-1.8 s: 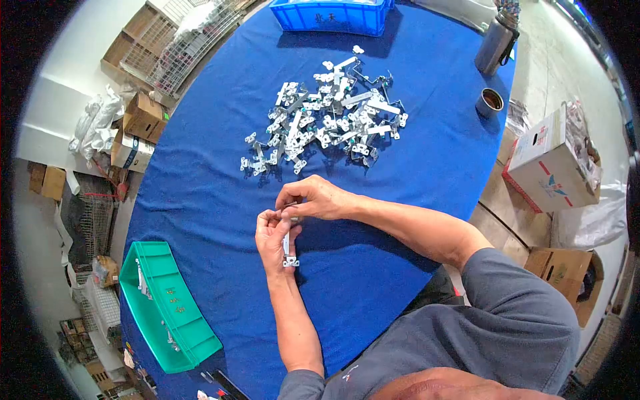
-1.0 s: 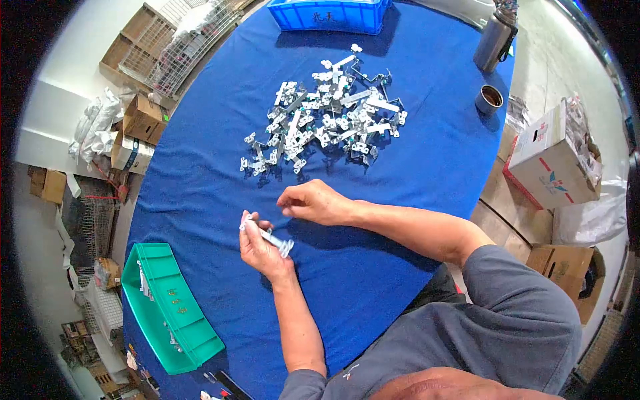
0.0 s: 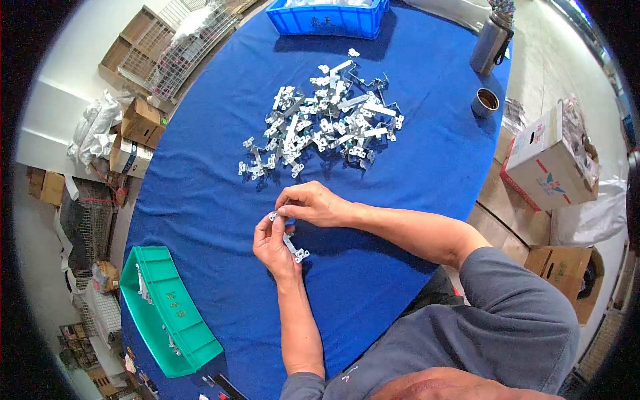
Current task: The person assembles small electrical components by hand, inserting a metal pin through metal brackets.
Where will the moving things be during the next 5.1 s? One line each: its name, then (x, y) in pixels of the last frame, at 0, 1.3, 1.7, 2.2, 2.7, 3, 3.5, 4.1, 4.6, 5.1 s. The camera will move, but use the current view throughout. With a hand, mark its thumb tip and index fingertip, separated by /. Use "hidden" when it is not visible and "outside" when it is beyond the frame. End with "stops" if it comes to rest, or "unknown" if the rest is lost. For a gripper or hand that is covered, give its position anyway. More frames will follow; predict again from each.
right hand: (283, 211)/(281, 208) (283, 207)/(283, 205) (284, 211)/(285, 209) (285, 212)/(286, 206) (284, 212)/(285, 208) (283, 213)/(287, 208) (284, 210)/(286, 205) (284, 219)/(280, 208) (282, 226)/(267, 210) (281, 222)/(269, 212)

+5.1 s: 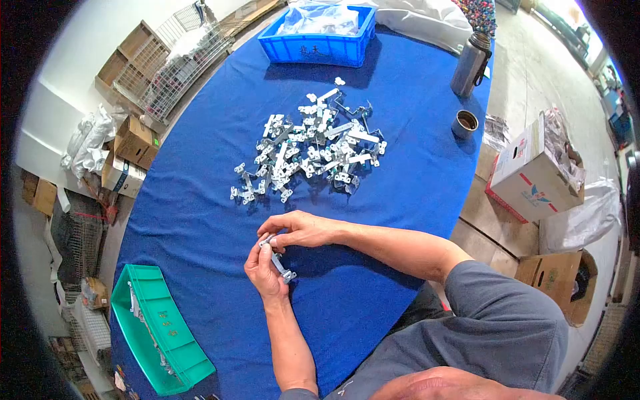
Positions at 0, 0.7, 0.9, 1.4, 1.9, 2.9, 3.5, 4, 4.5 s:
left hand: (263, 246)/(265, 234) (255, 243)/(258, 230) (256, 242)/(257, 230) (269, 240)/(266, 233) (272, 239)/(269, 231) (275, 241)/(267, 229) (270, 241)/(261, 230) (269, 243)/(262, 231) (268, 246)/(263, 239)
right hand: (272, 244)/(260, 235) (273, 233)/(266, 222) (274, 224)/(271, 220) (272, 232)/(271, 231) (272, 232)/(272, 230) (276, 239)/(272, 234) (275, 234)/(275, 228) (270, 238)/(262, 225) (271, 246)/(261, 237)

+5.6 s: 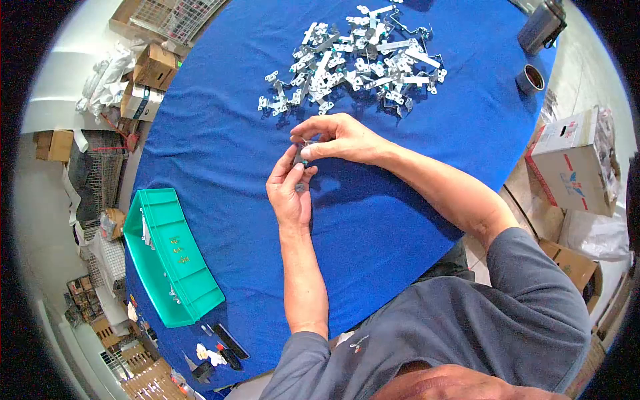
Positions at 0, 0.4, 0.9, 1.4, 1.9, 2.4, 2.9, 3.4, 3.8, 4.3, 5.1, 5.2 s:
silver hinged metal bracket: (301, 165) (302, 165) (297, 148) (307, 166) (308, 179) (310, 179) (306, 184) stops
thin metal pin: hidden hidden hidden hidden (312, 128) (307, 136) (302, 145) (302, 146) (300, 147) (299, 148) hidden hidden
left hand: (299, 164)/(294, 145) (297, 163)/(294, 148) (259, 166)/(283, 147) (271, 162)/(285, 156) (293, 161)/(282, 151) (299, 159)/(290, 141) (296, 156)/(291, 144) (294, 156)/(292, 146) (293, 156)/(289, 145) (293, 156)/(292, 145) (292, 160)/(294, 147) (292, 161)/(296, 147)
right hand: (305, 153)/(293, 136) (306, 146)/(296, 121) (310, 134)/(304, 123) (309, 133)/(305, 133) (311, 136)/(308, 135) (310, 134)/(311, 132) (307, 140)/(304, 140) (307, 141)/(305, 141) (309, 147)/(307, 142) (309, 152)/(301, 142) (301, 156)/(287, 141) (301, 158)/(287, 147)

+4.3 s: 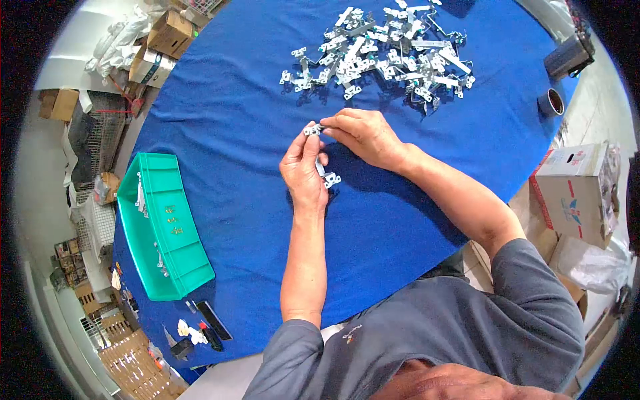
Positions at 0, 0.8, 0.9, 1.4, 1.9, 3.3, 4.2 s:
thin metal pin: (321, 127) hidden hidden hidden (341, 108) (323, 129) hidden
left hand: (314, 134)/(313, 124) (312, 139)/(316, 126) (313, 140)/(317, 126) (314, 142)/(320, 127) (313, 136)/(312, 124) (316, 137)/(309, 122) (327, 141)/(327, 127)
right hand: (331, 133)/(325, 122) (324, 136)/(310, 118) (325, 137)/(309, 124) (325, 138)/(314, 119) (333, 114)/(326, 109) (328, 135)/(328, 124) (326, 137)/(312, 129)

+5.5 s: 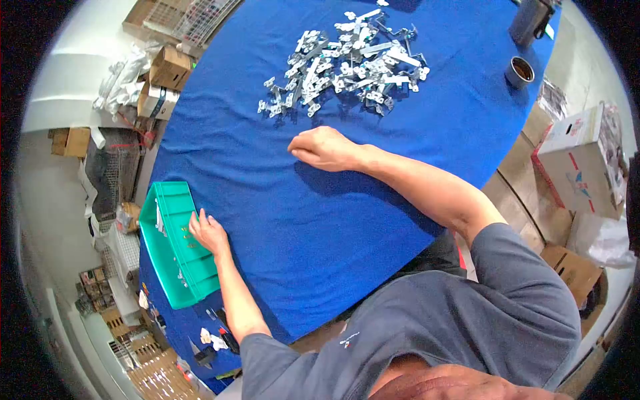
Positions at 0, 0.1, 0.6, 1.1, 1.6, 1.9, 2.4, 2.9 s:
small steel cup: (519, 72) (519, 72) (519, 72) (519, 72) (519, 72) (520, 72) (508, 104) (474, 355)
left hand: (209, 217)/(203, 210) (220, 204)/(212, 198) (260, 164)/(254, 157) stops
right hand: (296, 155)/(295, 150) (303, 161)/(303, 157) (301, 185)/(306, 167) (518, 79)/(552, 74) (505, 73)/(530, 68) (506, 73)/(527, 68) (495, 121)/(521, 84) (455, 368)/(478, 315)

